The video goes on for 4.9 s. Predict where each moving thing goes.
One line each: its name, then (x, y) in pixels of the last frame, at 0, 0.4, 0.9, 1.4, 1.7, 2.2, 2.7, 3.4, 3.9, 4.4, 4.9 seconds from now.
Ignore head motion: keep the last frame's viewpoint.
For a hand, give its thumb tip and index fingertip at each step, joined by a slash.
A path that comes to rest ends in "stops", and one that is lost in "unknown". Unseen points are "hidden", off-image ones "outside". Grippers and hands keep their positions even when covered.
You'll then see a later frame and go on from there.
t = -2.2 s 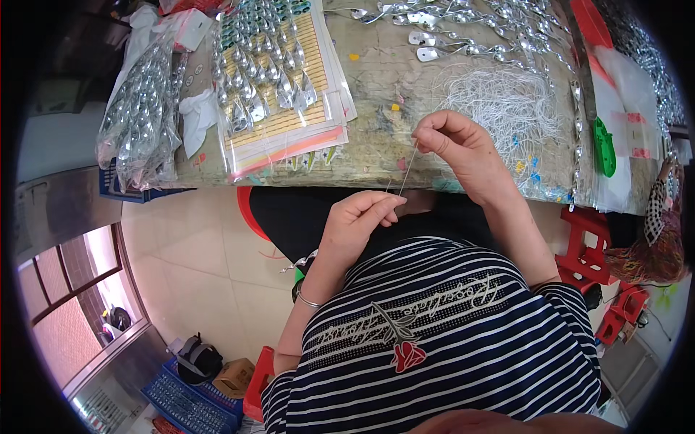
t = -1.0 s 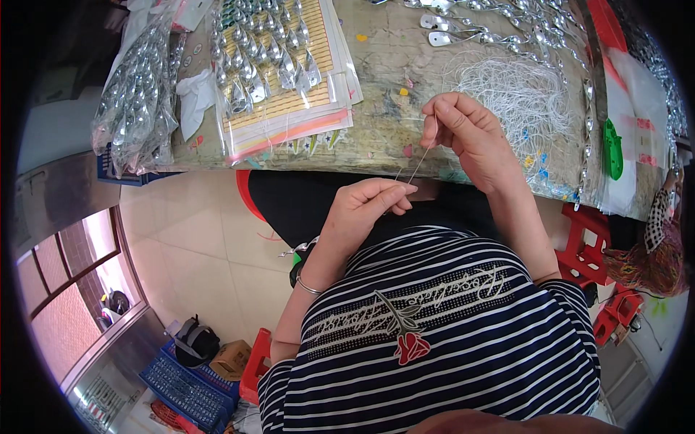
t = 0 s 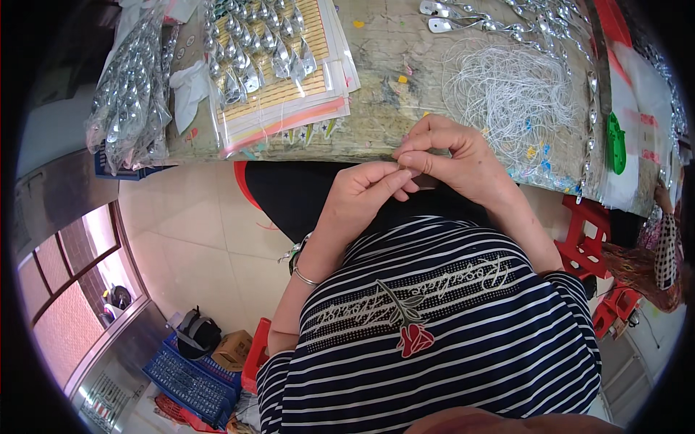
thin white string: (406, 166) (405, 157) (405, 159) (407, 161) (407, 157) (405, 160) (405, 157) (412, 166) (410, 162) (410, 163) (410, 151)
left hand: (405, 176)/(414, 175) (397, 165)/(404, 161) (398, 169)/(403, 166) (399, 171)/(406, 169) (399, 164)/(404, 161) (396, 166)/(401, 164) (396, 165)/(400, 164) (403, 171)/(406, 169) (400, 169)/(403, 166) (402, 167)/(406, 167) (391, 167)/(392, 159)
right hand: (409, 162)/(401, 155) (411, 151)/(404, 148) (414, 153)/(406, 152) (415, 152)/(408, 153) (415, 151)/(409, 151) (414, 153)/(407, 157) (422, 148)/(409, 149) (418, 157)/(408, 158) (418, 151)/(412, 159) (417, 167)/(404, 154) (432, 141)/(436, 138)

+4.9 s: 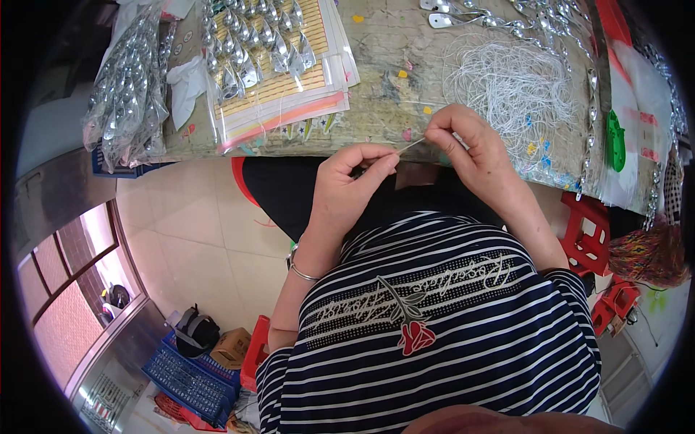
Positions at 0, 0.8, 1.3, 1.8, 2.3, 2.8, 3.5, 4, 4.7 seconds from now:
thin white string: (410, 145) (402, 144) (390, 141) (399, 142) stops
right hand: (433, 135)/(437, 132) (418, 154)/(415, 149) (408, 161)/(403, 153) (415, 141)/(416, 136) (401, 142)/(401, 145) (415, 134)/(407, 131) (411, 154)/(409, 142) (410, 153)/(411, 146) (411, 151)/(405, 148)

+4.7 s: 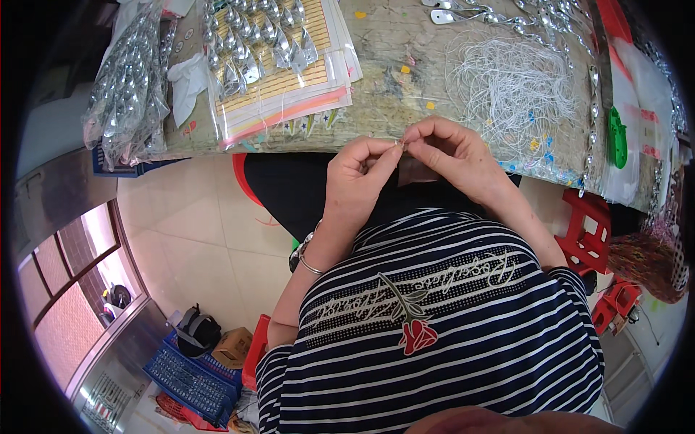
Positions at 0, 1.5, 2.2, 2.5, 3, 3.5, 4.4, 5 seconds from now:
thin white string: (401, 142) (407, 147) (410, 150) (412, 148) (413, 152) (415, 152) (456, 157) hidden
twisted silver spiral strip: hidden (299, 253) (302, 254) (300, 256) (300, 250) hidden hidden (388, 174)
left hand: (396, 153)/(398, 152) (398, 156)/(404, 152) (398, 157)/(404, 153) (396, 160)/(403, 160) (401, 162)/(406, 156) (402, 164)/(408, 157) (423, 191)/(431, 184) (383, 43)/(368, 15)
right hand: (414, 147)/(407, 144) (417, 142)/(412, 141) (408, 156)/(401, 146) (429, 142)/(426, 144) (427, 142)/(420, 150) (429, 144)/(424, 150) (501, 91)/(487, 101) (386, 193)/(372, 155)

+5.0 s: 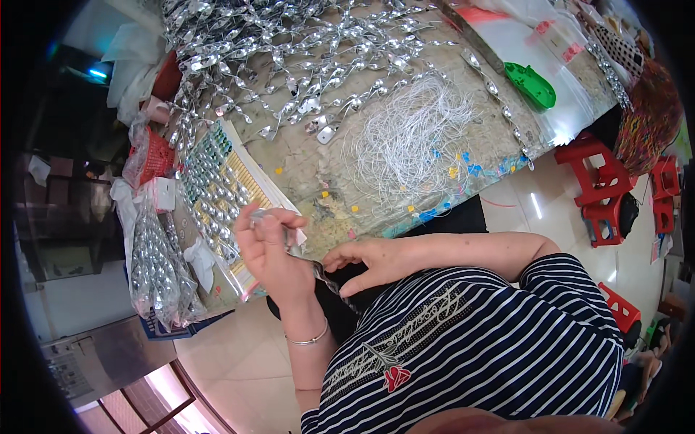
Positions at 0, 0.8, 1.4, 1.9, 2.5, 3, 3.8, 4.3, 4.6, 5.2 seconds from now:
twisted silver spiral strip: (324, 280) (500, 85) (480, 75) (495, 113) stops
bunch of silver spiral strips: (352, 104) (352, 104) (352, 104) (362, 100) (339, 63) (331, 13) hidden hidden hidden hidden
twisted silver spiral strip: hidden hidden hidden hidden hidden hidden (240, 105) (241, 266) (257, 250) (335, 274)
left hand: (268, 218)/(257, 203) (341, 253)/(343, 241) (352, 279)/(355, 270) (347, 293)/(348, 283) (349, 292)/(350, 283) (352, 287)/(353, 278) (314, 276)/(306, 261) (193, 257)/(198, 222) (260, 243)/(263, 223) (338, 279)/(348, 272)
right hand: (344, 288)/(329, 266) (511, 106)/(509, 92) (490, 96)/(484, 80) (373, 87)/(371, 85) (365, 68)/(356, 62) (335, 9)/(336, 3) (256, 119)/(254, 113) (292, 264)/(286, 255) (377, 109)/(373, 103) (378, 68)/(374, 66)

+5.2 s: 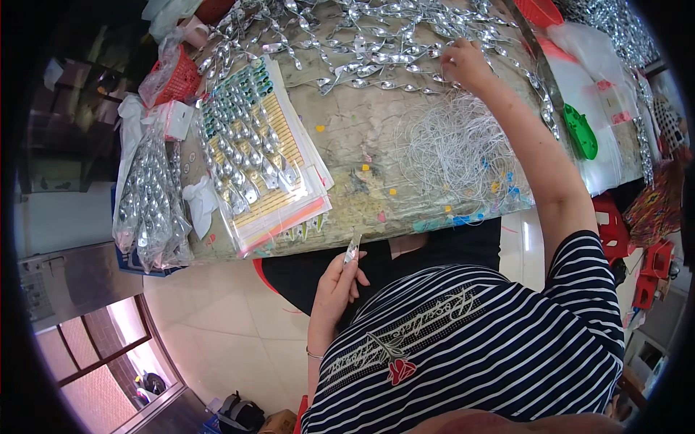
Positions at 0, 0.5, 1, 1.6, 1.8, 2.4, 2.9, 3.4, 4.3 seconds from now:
twisted silver spiral strip: (350, 255) (339, 236) (334, 246) (338, 239) (339, 240) (343, 224) (352, 222) (353, 224) (363, 233)
thin white string: (448, 78) (365, 226) (369, 235) (368, 233) (365, 241) (375, 196) (368, 207) (365, 206) (369, 213)
left hand: (354, 261)/(363, 256) (360, 238)/(355, 220) (356, 247)/(353, 232) (358, 242)/(361, 242) (360, 244)/(365, 245) (338, 238)/(354, 230) (360, 244)/(348, 216) (362, 246)/(350, 217) (372, 255)/(360, 219)
right hand: (447, 61)/(444, 58) (372, 220)/(369, 213) (377, 228)/(375, 225) (378, 231)/(370, 219) (373, 243)/(369, 235) (395, 189)/(391, 194) (379, 213)/(380, 210) (380, 209)/(382, 205) (374, 221)/(372, 210)

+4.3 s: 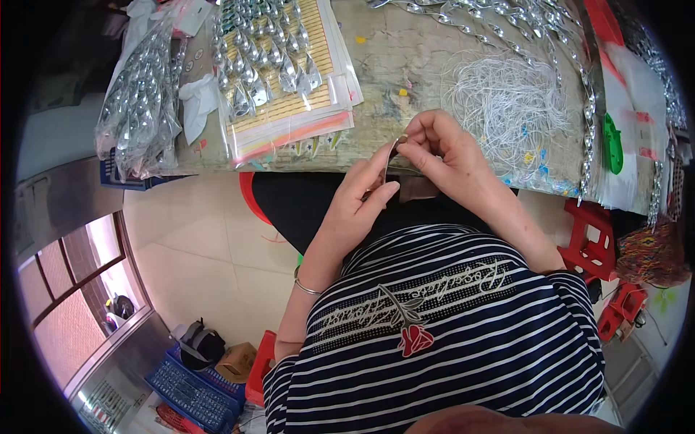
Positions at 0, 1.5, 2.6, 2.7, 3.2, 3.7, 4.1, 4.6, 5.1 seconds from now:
twisted silver spiral strip: (389, 161) (327, 212) (298, 254) (296, 256) (298, 255) (296, 267) (299, 258) (304, 256) (307, 255)
thin white string: (403, 139) (386, 183) (403, 156) (405, 156) (406, 162) (391, 172) (394, 161) (404, 165) (412, 172)
left hand: (392, 189)/(387, 145) (328, 203)/(333, 198) (386, 179)/(394, 176) (389, 181)/(397, 177) (387, 177)/(395, 169) (393, 180)/(399, 174) (392, 171)/(397, 166) (387, 174)/(393, 171) (399, 181)/(403, 177)
right hand: (407, 150)/(407, 137) (446, 168)/(449, 169) (415, 139)/(408, 138) (415, 137)/(404, 132) (409, 139)/(399, 138) (400, 172)/(393, 164) (404, 160)/(400, 157) (426, 152)/(408, 156) (424, 172)/(408, 167)

